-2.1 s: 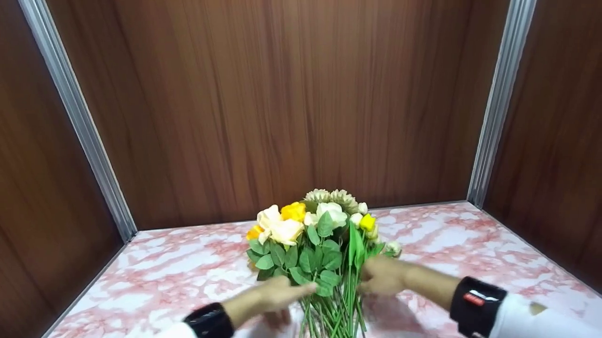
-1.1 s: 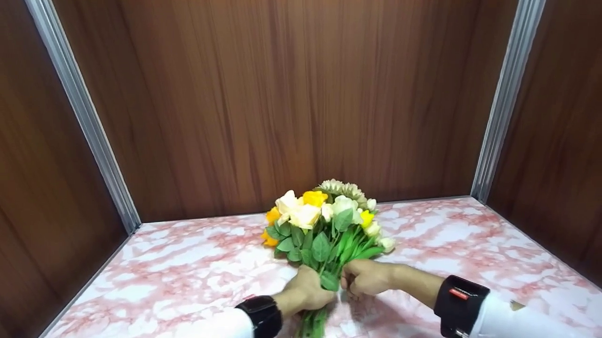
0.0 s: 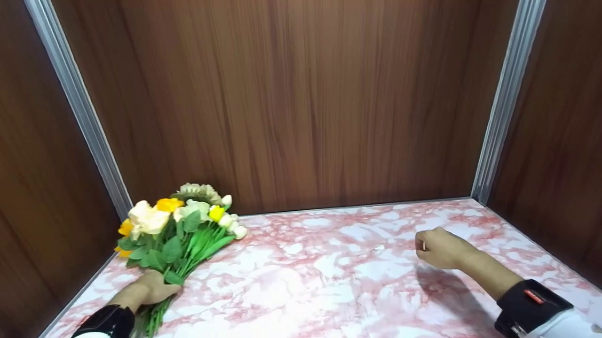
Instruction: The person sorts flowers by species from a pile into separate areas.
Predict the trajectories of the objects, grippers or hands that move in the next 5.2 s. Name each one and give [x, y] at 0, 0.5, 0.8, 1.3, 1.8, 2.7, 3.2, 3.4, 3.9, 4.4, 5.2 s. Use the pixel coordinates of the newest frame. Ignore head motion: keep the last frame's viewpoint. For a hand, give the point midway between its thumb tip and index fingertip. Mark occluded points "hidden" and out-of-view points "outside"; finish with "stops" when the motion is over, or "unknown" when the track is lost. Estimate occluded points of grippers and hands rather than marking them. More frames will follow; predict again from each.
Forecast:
pale green rose: [186, 233] [178, 234] [175, 237] [177, 211] [296, 235] hidden hidden hidden [485, 237] stops
right hand: [421, 248] [424, 227] [435, 223] [425, 222] [332, 326] unknown

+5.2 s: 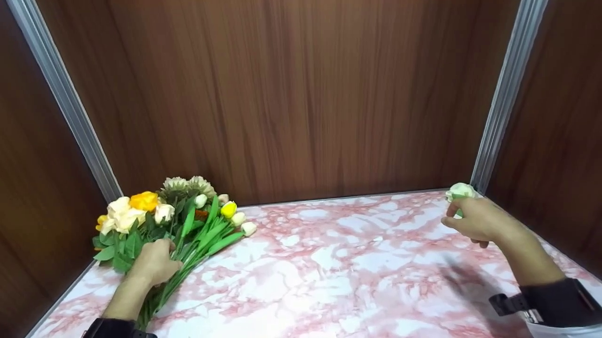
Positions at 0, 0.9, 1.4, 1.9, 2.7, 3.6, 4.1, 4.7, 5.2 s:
white tulip: [186, 235] [286, 251] [338, 204] [423, 231] stops
pale pink tulip: hidden hidden hidden [203, 233] [206, 219] [353, 228] [357, 198] [411, 232] [408, 237]
left hand: [183, 257] [330, 306] [268, 259] [172, 273] [198, 253] outside [304, 299] [144, 260] [152, 265]
right hand: [449, 217] [340, 331] [375, 265] [448, 258] [438, 255] [349, 299] [365, 267] [436, 255] [436, 268]

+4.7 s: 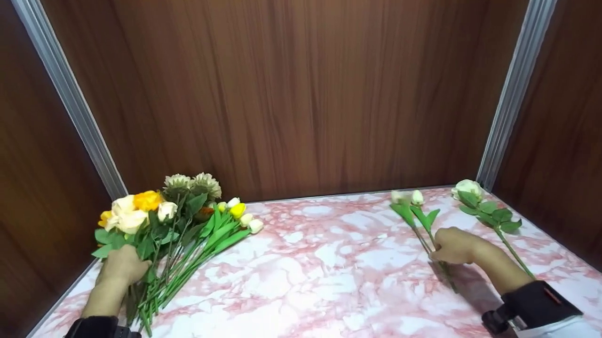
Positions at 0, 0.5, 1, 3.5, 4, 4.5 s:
small cream rose: [160, 238] [159, 237] [167, 200] [472, 229] [478, 229] [484, 230]
left hand: [148, 257] [156, 262] [189, 222] [208, 262] [212, 265] [207, 264]
right hand: [441, 253] [442, 266] [431, 257] [486, 252] unknown

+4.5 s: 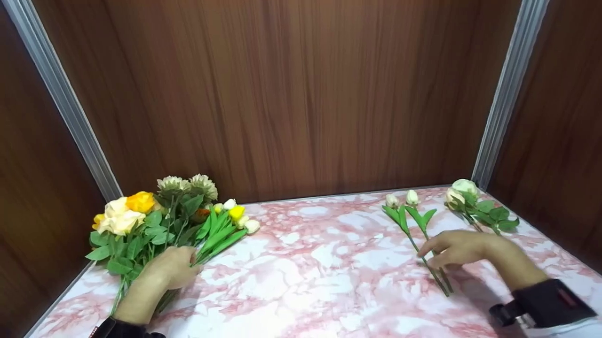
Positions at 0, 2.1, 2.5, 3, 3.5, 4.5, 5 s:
pale green chrysanthemum: [173, 217] [226, 187] [270, 226] [283, 232] stops
orange chrysanthemum: hidden hidden hidden hidden hidden [152, 205] [281, 198]
left hand: [203, 266] [238, 250] [287, 275] [291, 286] [178, 251] [165, 228] [273, 227]

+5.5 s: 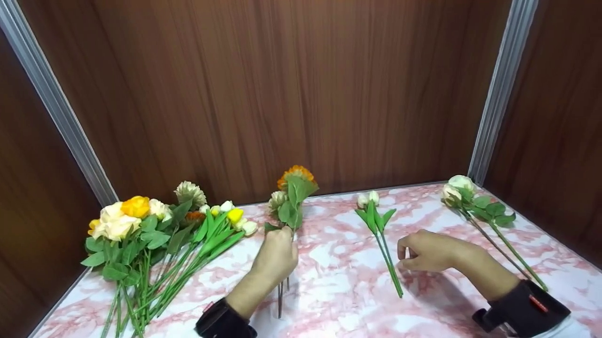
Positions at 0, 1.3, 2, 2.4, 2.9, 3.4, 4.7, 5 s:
orange chrysanthemum: [293, 215] [308, 238] stops
yellow tulip: [210, 246] [210, 246] [210, 199] [289, 235] [306, 229] [399, 213] [394, 232] [394, 232]
white tulip: hidden [220, 250] [220, 250] [220, 250] [220, 250] [220, 250] [220, 207] [305, 246]
left hand: [299, 238] [198, 262] [229, 226] [321, 263] [311, 257] [196, 262] [245, 232] [333, 273]
right hand: [405, 261] [404, 260] [384, 255] [347, 309] [364, 283] [418, 239] [392, 252] [360, 310]

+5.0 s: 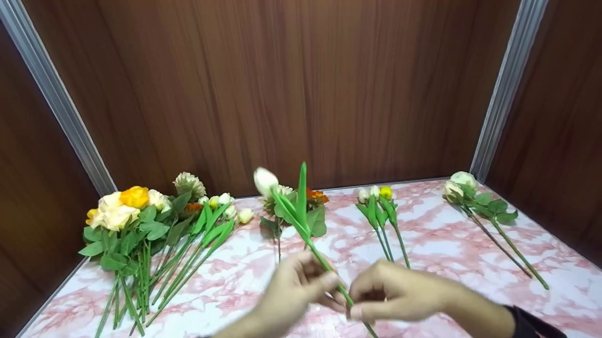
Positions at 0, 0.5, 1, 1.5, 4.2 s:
white tulip: [308, 240] [335, 203] [397, 219] [401, 227] [401, 226]
left hand: [336, 268] [303, 246] [149, 255] [157, 256] [128, 260]
right hand: [362, 305] [368, 264] [416, 247] [414, 259] [480, 244]

